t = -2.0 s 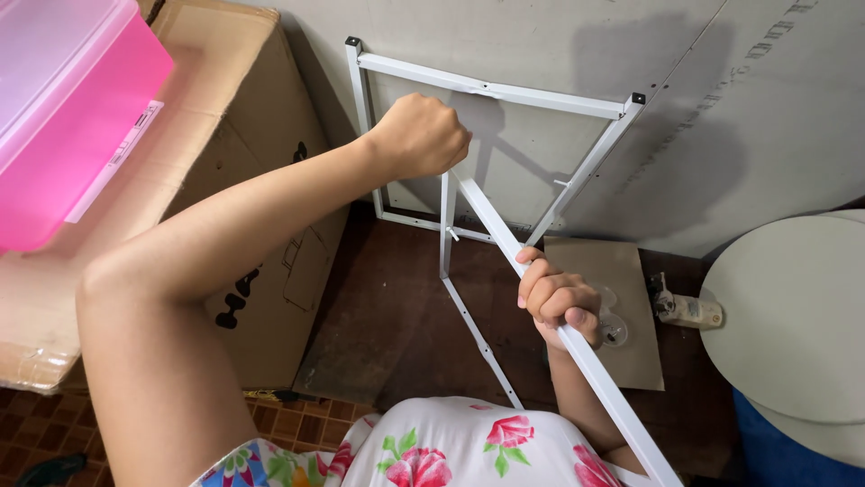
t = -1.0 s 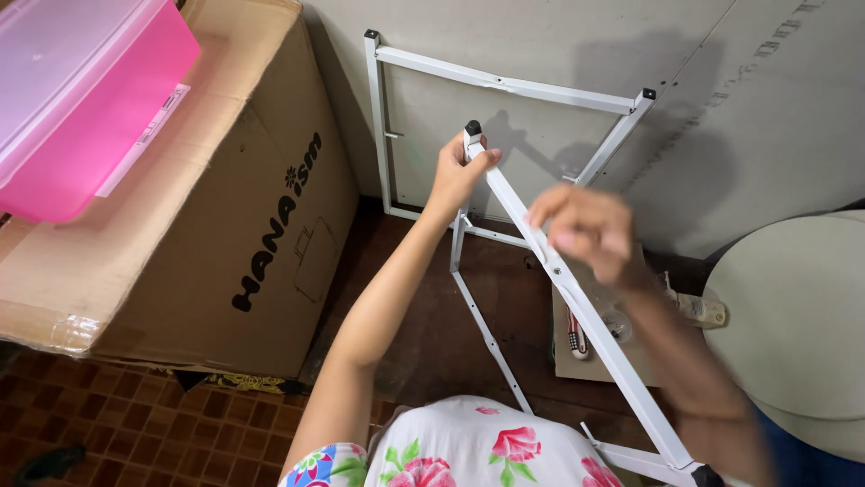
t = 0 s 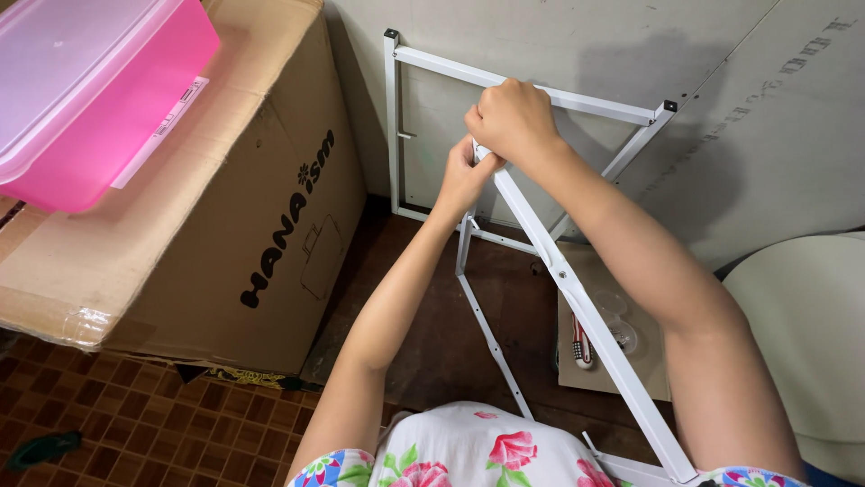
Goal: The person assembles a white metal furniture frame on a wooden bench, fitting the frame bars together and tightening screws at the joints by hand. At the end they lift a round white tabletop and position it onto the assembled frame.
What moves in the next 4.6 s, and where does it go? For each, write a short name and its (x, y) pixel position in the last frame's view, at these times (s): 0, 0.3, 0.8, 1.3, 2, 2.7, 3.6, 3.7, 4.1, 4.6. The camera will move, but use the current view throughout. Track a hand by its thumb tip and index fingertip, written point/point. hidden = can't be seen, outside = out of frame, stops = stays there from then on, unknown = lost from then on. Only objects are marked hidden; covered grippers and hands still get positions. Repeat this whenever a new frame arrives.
white rectangular metal frame: (562, 276) (563, 280) (565, 280) (572, 281) (569, 277) (586, 297) (573, 324) (571, 321) (567, 320) (579, 334)
left hand: (503, 152)/(502, 146) (501, 157)/(504, 150) (506, 156)/(505, 153) (512, 156)/(511, 152) (507, 155)/(508, 152) (503, 175)/(488, 177) (508, 217)/(493, 208) (508, 216)/(494, 205) (510, 218)/(495, 208) (509, 215)/(498, 193)
right hand: (478, 111)/(498, 126) (476, 113)/(499, 133) (478, 116)/(504, 131) (488, 115)/(506, 128) (475, 122)/(516, 136) (506, 139)/(553, 142) (484, 177)/(483, 117) (484, 179)/(486, 123) (477, 171)/(503, 190) (483, 172)/(503, 194)

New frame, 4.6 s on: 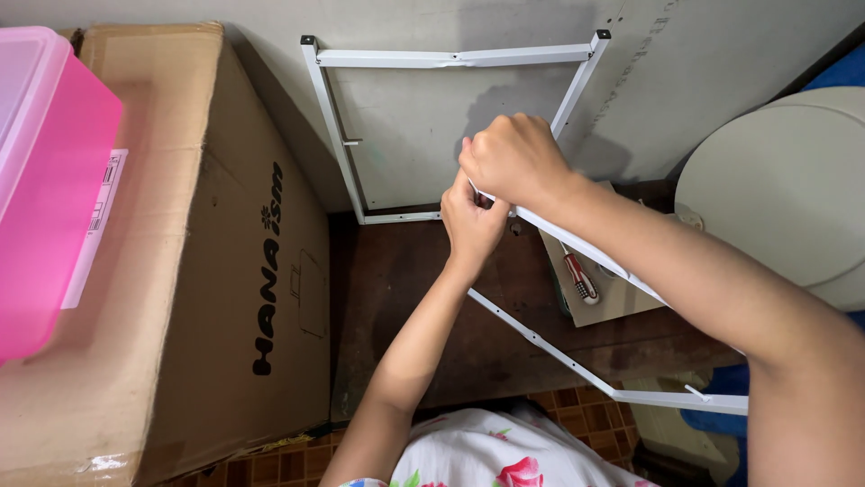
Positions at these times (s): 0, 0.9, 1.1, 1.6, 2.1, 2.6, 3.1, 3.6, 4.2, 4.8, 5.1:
white rectangular metal frame: (622, 272) (636, 276) (637, 277) (634, 290) (643, 274) (681, 290) (679, 282) (673, 284) (631, 242) (646, 231) (653, 243)
black screw-in foot cap: hidden hidden hidden hidden (481, 166) hidden hidden hidden (467, 155) hidden hidden
left hand: (511, 181)/(491, 163) (511, 184)/(492, 176) (512, 183)/(494, 177) (507, 193)/(493, 188) (490, 171)/(494, 174) (496, 180)/(472, 145) (491, 163)/(463, 177) (482, 161)/(454, 175) (503, 166)/(483, 178) (515, 159)/(496, 163) (514, 172)/(508, 175)
right hand: (469, 147)/(495, 163) (463, 150)/(490, 159) (460, 152)/(496, 163) (451, 177)/(489, 164) (522, 188)/(552, 190) (547, 227)/(565, 227) (548, 226)/(563, 223) (541, 225)/(554, 217) (513, 171)/(549, 173) (463, 132)/(495, 146) (460, 149)/(502, 148)

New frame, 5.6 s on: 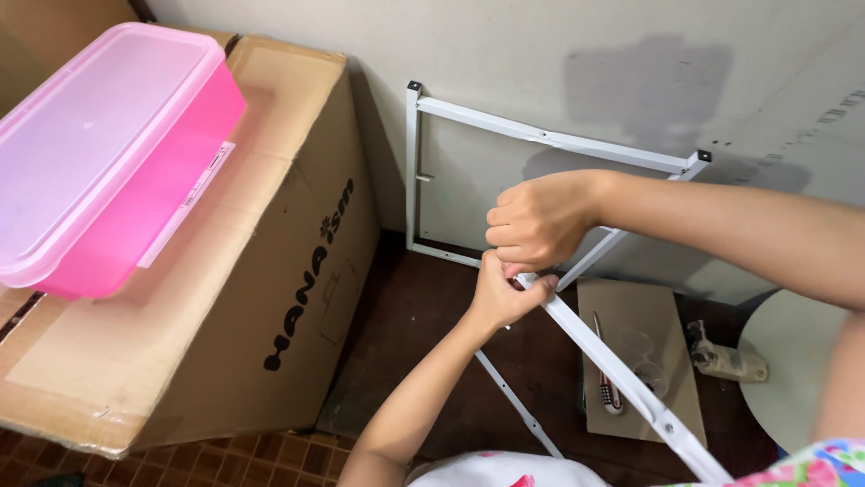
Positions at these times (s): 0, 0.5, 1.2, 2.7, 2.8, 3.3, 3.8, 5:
black screw-in foot cap: hidden hidden (530, 252) (521, 268) (520, 272) (514, 261) stops
left hand: (550, 281)/(538, 283) (549, 268)/(542, 262) (552, 264)/(539, 258) (536, 272)/(524, 264) (535, 273)/(527, 260) (533, 275)/(521, 267) (532, 274)/(522, 264) (533, 277)/(528, 278)
right hand: (510, 266)/(532, 240) (522, 246)/(529, 234) (535, 245)/(544, 231) (525, 269)/(508, 262) (524, 272)/(504, 265) (518, 270)/(506, 249) (510, 278)/(499, 256) (518, 275)/(506, 258)

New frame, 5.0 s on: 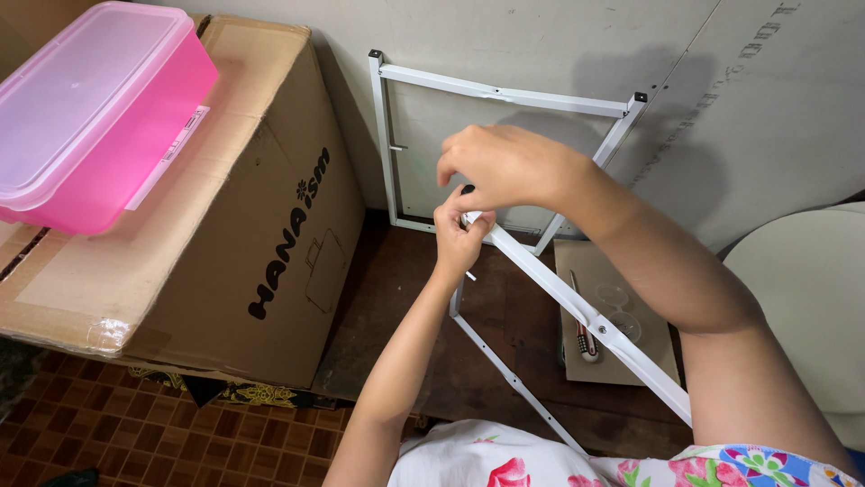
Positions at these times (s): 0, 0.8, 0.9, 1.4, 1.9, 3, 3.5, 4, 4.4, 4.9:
white rectangular metal frame: (599, 326) (599, 327) (598, 327) (602, 329) (600, 327) (596, 327) (593, 324) (581, 353) (539, 395) (535, 384)
left hand: (491, 213)/(487, 215) (491, 209)/(486, 202) (486, 214)/(485, 193) (493, 210)/(486, 201) (491, 210)/(483, 205) (489, 210)/(482, 203) (489, 209)/(476, 210) (477, 226)/(465, 225) (439, 253)/(427, 247) (437, 256)/(434, 249)
right hand: (468, 200)/(458, 188) (486, 197)/(459, 195) (479, 196)/(453, 188) (486, 198)/(457, 197) (483, 197)/(460, 199) (472, 198)/(455, 192) (493, 169)/(492, 164) (664, 246)/(647, 246) (623, 320)/(625, 309) (620, 306)/(626, 299)

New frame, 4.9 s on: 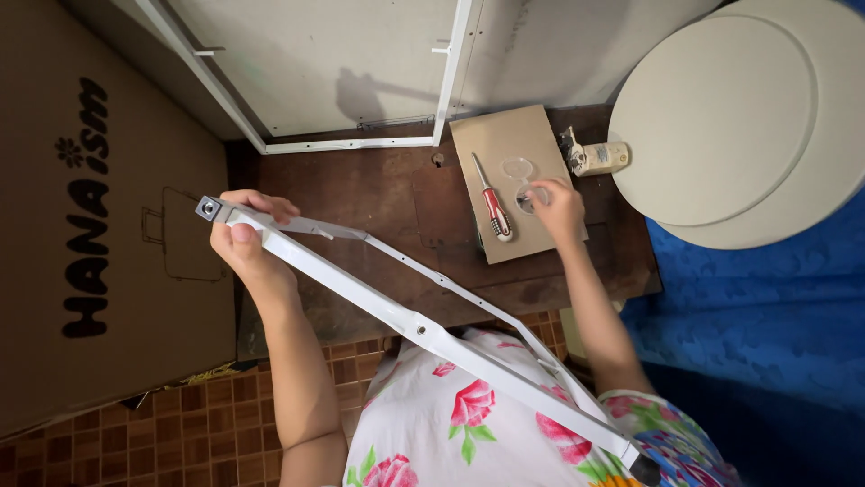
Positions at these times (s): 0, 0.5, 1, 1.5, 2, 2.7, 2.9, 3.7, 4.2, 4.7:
white rectangular metal frame: (420, 330) (382, 341) (344, 323) (283, 206) (344, 187) (471, 259) (463, 261) (457, 270) (465, 274) (465, 247)
black screw-in foot cap: (646, 469) (662, 464) (541, 133) hidden hidden (258, 84) (260, 128) hidden hidden (314, 95)
left hand: (242, 229)/(263, 210) (121, 240)/(184, 241) outside outside/(318, 471) (461, 429)/(463, 378) (190, 156)/(178, 105) (256, 137)/(271, 107) (295, 130)/(255, 123) (310, 106)/(273, 133) (299, 129)/(264, 85)
right hand: (528, 194)/(532, 184) (593, 438)/(569, 399) (491, 151)/(495, 123) (322, 114)/(322, 43) (379, 251)/(346, 179) (539, 325)/(471, 263) (532, 324)/(468, 267) (539, 307)/(481, 321) (542, 297)/(487, 314) (554, 282)/(497, 298)

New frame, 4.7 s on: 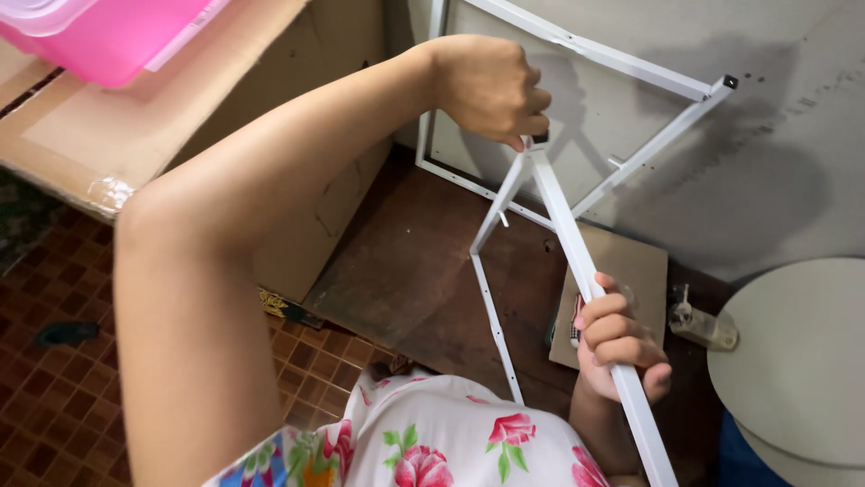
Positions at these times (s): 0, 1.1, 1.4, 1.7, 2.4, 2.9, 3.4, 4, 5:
black screw-in foot cap: (541, 135) (561, 132) (556, 133) (550, 134) hidden hidden hidden (541, 131) (539, 135)
left hand: (512, 151)/(512, 111) (560, 139)/(533, 131) (564, 136)/(536, 135) (545, 151)/(525, 107) (545, 129)/(507, 129) (541, 138)/(500, 124) (511, 133)/(511, 131) (521, 118)/(552, 119) (528, 127)/(553, 115)
right hand: (671, 364)/(598, 356) (678, 365)/(611, 361) (678, 365)/(612, 359) (666, 360)/(603, 357) (658, 363)/(594, 359) stops

